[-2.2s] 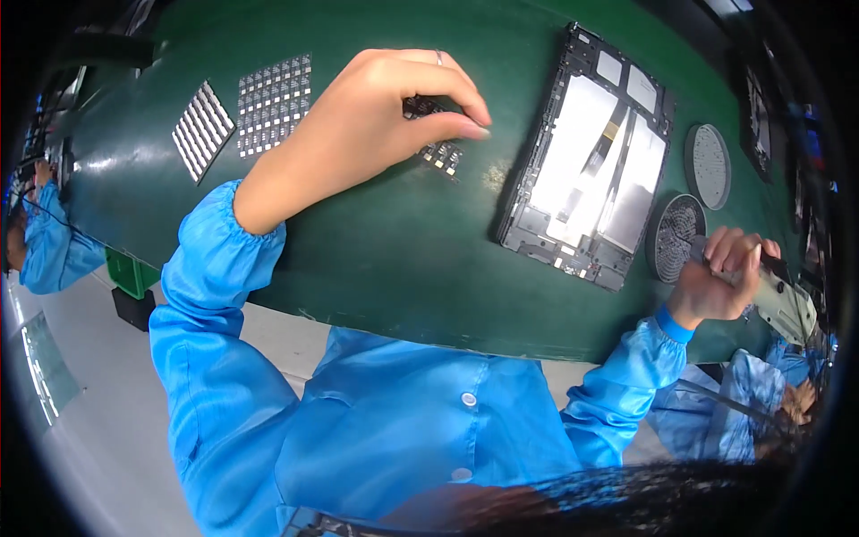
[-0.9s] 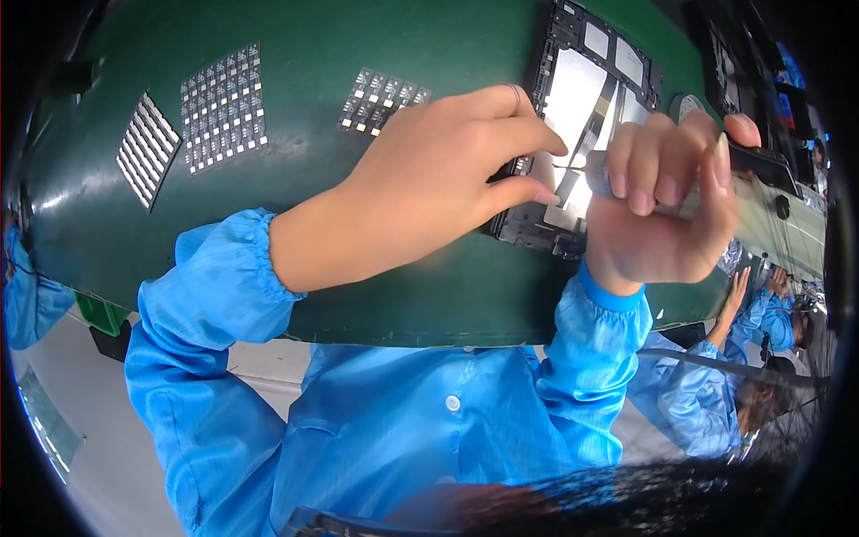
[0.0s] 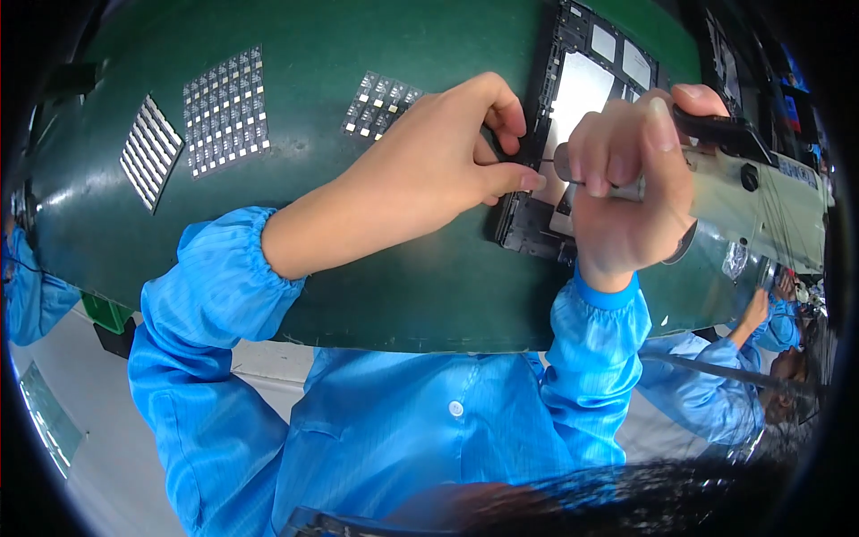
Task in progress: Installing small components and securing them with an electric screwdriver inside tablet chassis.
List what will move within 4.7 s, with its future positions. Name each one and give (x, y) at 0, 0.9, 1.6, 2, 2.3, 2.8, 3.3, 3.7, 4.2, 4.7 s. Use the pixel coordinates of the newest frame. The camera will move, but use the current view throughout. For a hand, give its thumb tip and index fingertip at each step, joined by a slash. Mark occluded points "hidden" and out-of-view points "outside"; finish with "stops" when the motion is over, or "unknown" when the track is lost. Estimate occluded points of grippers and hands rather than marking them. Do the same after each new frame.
pale green electric screwdriver: (735, 199) (715, 160) (771, 290) (758, 259) (757, 254) (753, 253) (737, 244) (715, 218) (700, 194) (662, 159)
left hand: (523, 180)/(507, 140) (523, 175)/(508, 134) (517, 174)/(501, 138) (501, 171)/(493, 139) (500, 172)/(495, 140) (505, 169)/(495, 141) (524, 159)/(503, 139) (522, 155)/(505, 135) (515, 150)/(507, 132) (509, 258)/(503, 150)
right hand: (659, 118)/(672, 68) (562, 91)/(588, 80) (751, 240)/(768, 227) (728, 211)/(744, 199) (725, 207)/(741, 195) (714, 199)/(732, 192) (642, 169)/(694, 131) (629, 161)/(673, 105) (587, 120)/(624, 94) (527, 125)/(565, 100)

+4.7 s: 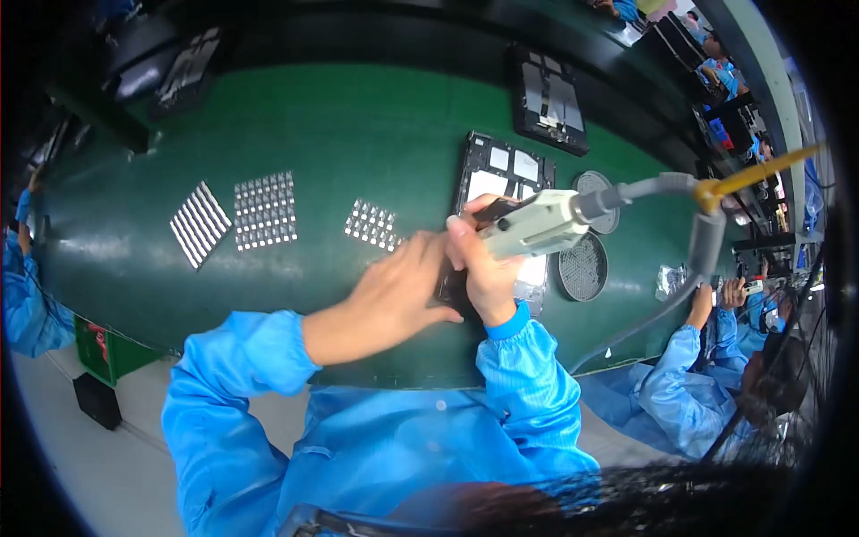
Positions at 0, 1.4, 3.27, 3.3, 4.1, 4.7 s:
pale green electric screwdriver: (534, 224) (689, 281) (669, 265) (669, 264) (627, 241) (622, 238)
black and silver tablet chassis: (499, 215) (424, 74) hidden hidden hidden hidden
small panel of mini circuit boards: (374, 226) hidden (378, 229) (376, 223) (414, 238) (386, 229)
left hand: (455, 313)/(443, 243) (515, 117)/(504, 85) (392, 255)/(405, 220) (393, 253)/(404, 216) (429, 230)/(429, 222) (462, 265)/(460, 253)
right hand: (451, 224)/(471, 206) (661, 260)/(668, 243) (648, 249)/(647, 217) (647, 248)/(645, 214) (591, 231)/(584, 187) (582, 227)/(577, 184)

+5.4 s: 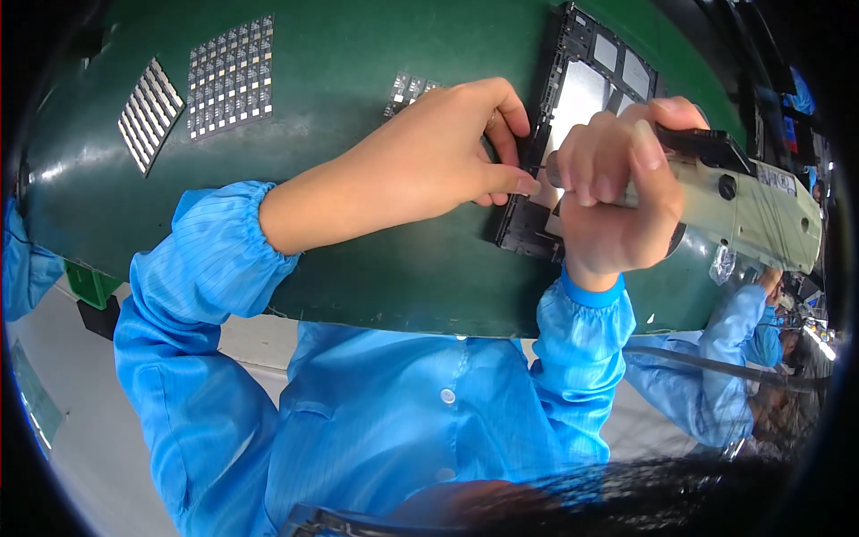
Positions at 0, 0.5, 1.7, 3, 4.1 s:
pale green electric screwdriver: (722, 201) (711, 189) (751, 275) (745, 273) (706, 245)
left hand: (531, 188)/(517, 142) (528, 188)/(521, 144) (504, 180)/(501, 132) (535, 174)/(521, 145) (526, 168)/(519, 141)
right hand: (651, 143)/(650, 85) (590, 123)/(620, 106) (721, 226)/(738, 213) (680, 214)/(721, 162) (592, 174)/(630, 153)

